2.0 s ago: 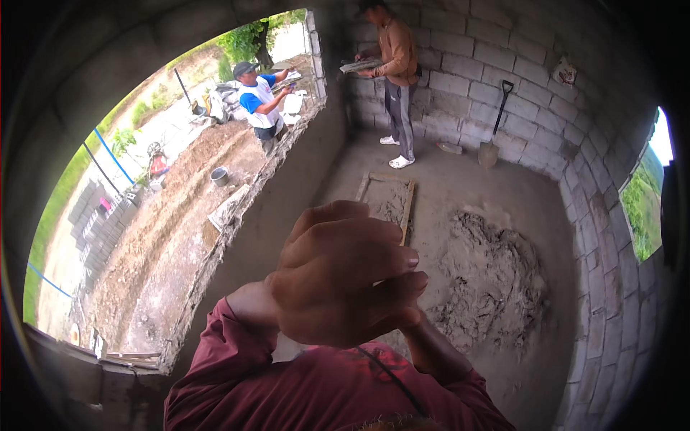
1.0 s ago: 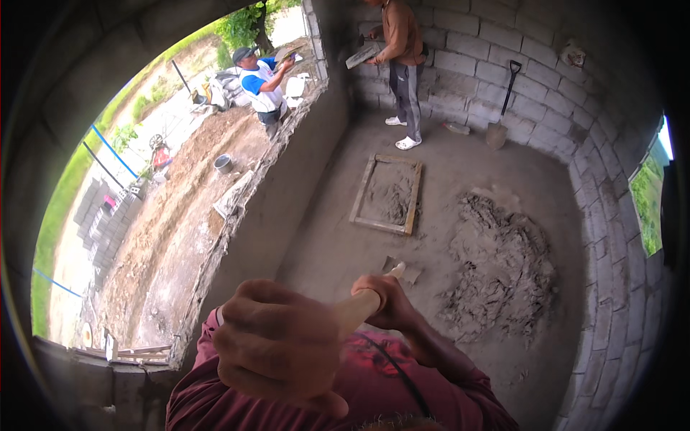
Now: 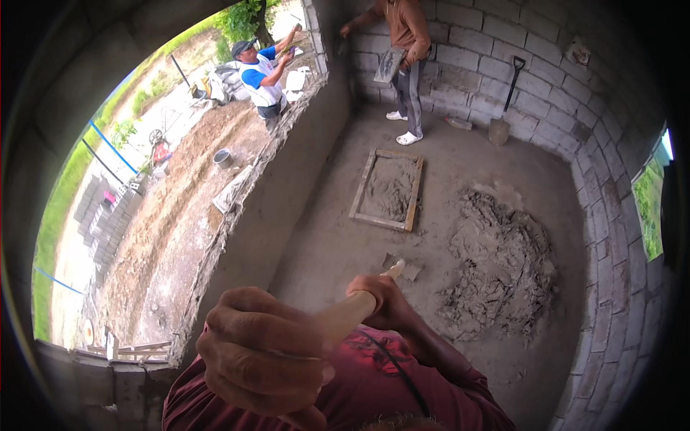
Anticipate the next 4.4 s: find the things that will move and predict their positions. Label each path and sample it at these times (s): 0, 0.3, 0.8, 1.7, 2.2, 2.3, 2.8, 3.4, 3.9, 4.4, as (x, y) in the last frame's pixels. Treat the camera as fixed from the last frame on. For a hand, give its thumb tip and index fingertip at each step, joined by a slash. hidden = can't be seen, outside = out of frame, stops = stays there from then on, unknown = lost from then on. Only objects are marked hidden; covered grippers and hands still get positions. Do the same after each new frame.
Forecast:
hoe with long wooden handle: (359, 306) (358, 308) (355, 316) (350, 321) (350, 323) (350, 322) (348, 318) (348, 311) (353, 310) (357, 313)
left hand: (332, 425)/(308, 385) (333, 429)/(306, 388) (325, 430)/(302, 397) outside/(299, 404) outside/(300, 409) outside/(299, 407) outside/(295, 400) outside/(286, 386) (320, 425)/(292, 391) (287, 426)/(290, 407)

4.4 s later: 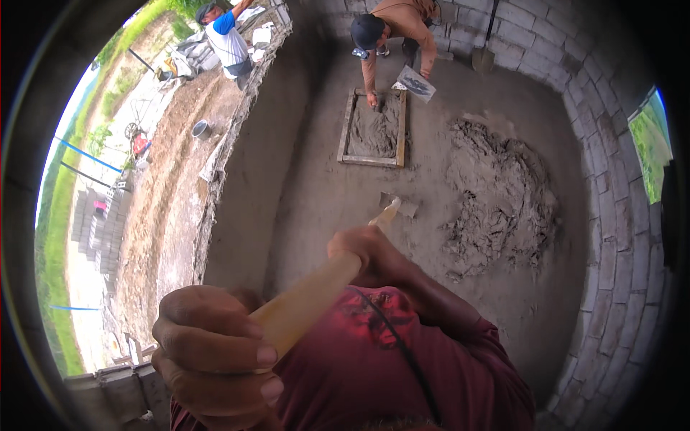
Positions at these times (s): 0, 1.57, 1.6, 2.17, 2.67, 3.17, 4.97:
left hand: (270, 421)/(272, 397) (310, 425)/(281, 386) (310, 425)/(281, 386) (302, 415)/(276, 390) (285, 386)/(277, 391) (291, 387)/(280, 389) (315, 422)/(282, 383)

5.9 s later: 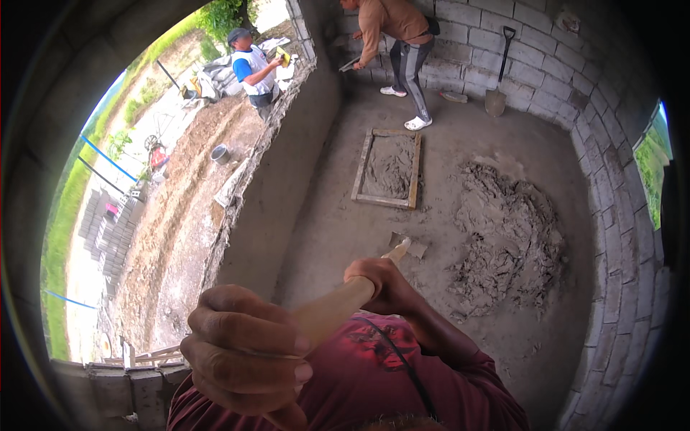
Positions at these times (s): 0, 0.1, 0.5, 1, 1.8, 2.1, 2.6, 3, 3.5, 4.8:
hoe with long wooden handle: (357, 291) (356, 291) (351, 289) (348, 295) (317, 292) (290, 299) (275, 316) (230, 346) outside (281, 381)
left hand: (312, 409)/(291, 384) (314, 419)/(290, 382) (309, 416)/(285, 379) (305, 421)/(283, 387) (241, 391)/(238, 359) (222, 381)/(214, 353) (213, 395)/(203, 375) (225, 408)/(218, 384) outside (274, 420)/(257, 406)
right hand: (347, 300)/(348, 282) (345, 300)/(347, 282) (343, 302)/(346, 282) (342, 305)/(344, 286) (328, 295)/(328, 280) (313, 298)/(313, 287) (303, 310)/(310, 302) (368, 335)/(377, 312) (441, 390)/(449, 379) (443, 389)/(449, 383)

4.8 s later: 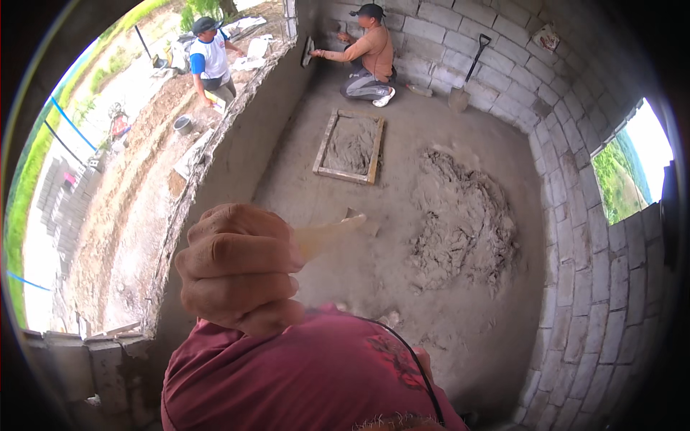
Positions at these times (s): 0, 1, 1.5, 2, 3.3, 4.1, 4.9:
hoe with long wooden handle: (327, 235) (323, 226) (305, 226) (305, 229) (310, 235) (315, 237) (316, 233)
left hand: (312, 300)/(291, 283) (298, 287)/(277, 269) (278, 296)/(260, 274) (278, 301)/(258, 275) (282, 306)/(262, 280) (280, 309)/(264, 280) (281, 305)/(266, 276)
right hand: (409, 354)/(413, 348) (407, 348)/(410, 342) (403, 344)/(406, 338) (402, 343)/(405, 336) (404, 342)/(407, 335) (399, 347)/(403, 341) (399, 344)/(402, 339)

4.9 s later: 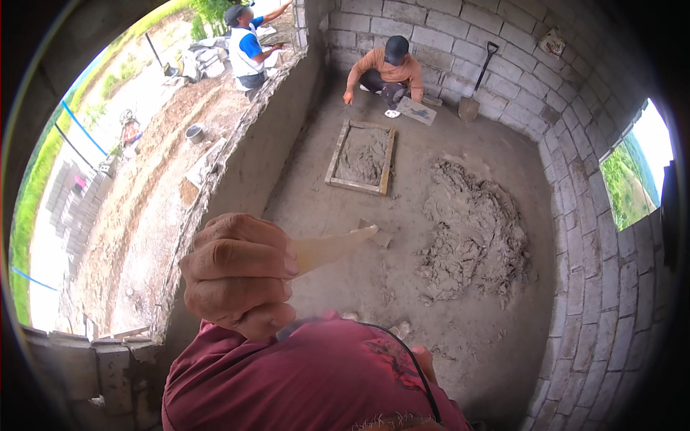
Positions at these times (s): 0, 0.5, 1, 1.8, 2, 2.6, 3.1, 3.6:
hoe with long wooden handle: (333, 246) (332, 243) (329, 243) (326, 254) (324, 258) (392, 339) (438, 377) (451, 389)
left hand: (299, 314)/(284, 286) (299, 309)/(284, 284) (295, 313)/(280, 286) (296, 321)/(281, 296) (295, 325)/(280, 301) (369, 386)/(336, 360) (407, 430)/(376, 415) (430, 426)/(401, 419)
right hand: (410, 355)/(412, 350) (412, 354)/(415, 348) (411, 353)/(414, 347) (411, 357)/(413, 352) (413, 359)/(415, 355) (436, 354)/(436, 349) (434, 373)/(434, 370) (433, 375)/(434, 374)

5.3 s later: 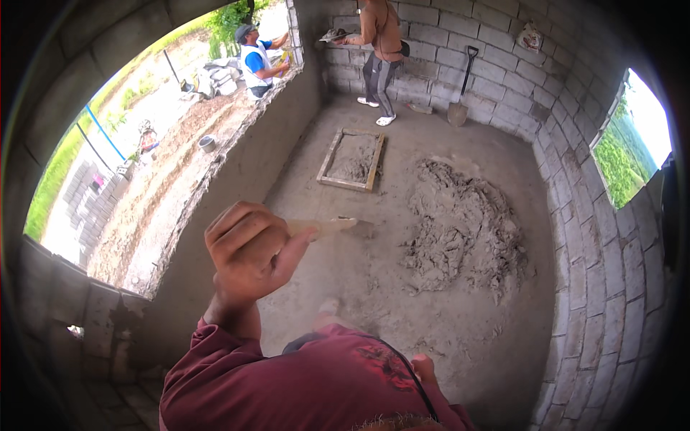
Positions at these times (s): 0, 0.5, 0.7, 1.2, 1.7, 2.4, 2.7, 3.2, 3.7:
left hand: (307, 232)/(280, 246) (298, 232)/(269, 252) (292, 233)/(265, 254) stops

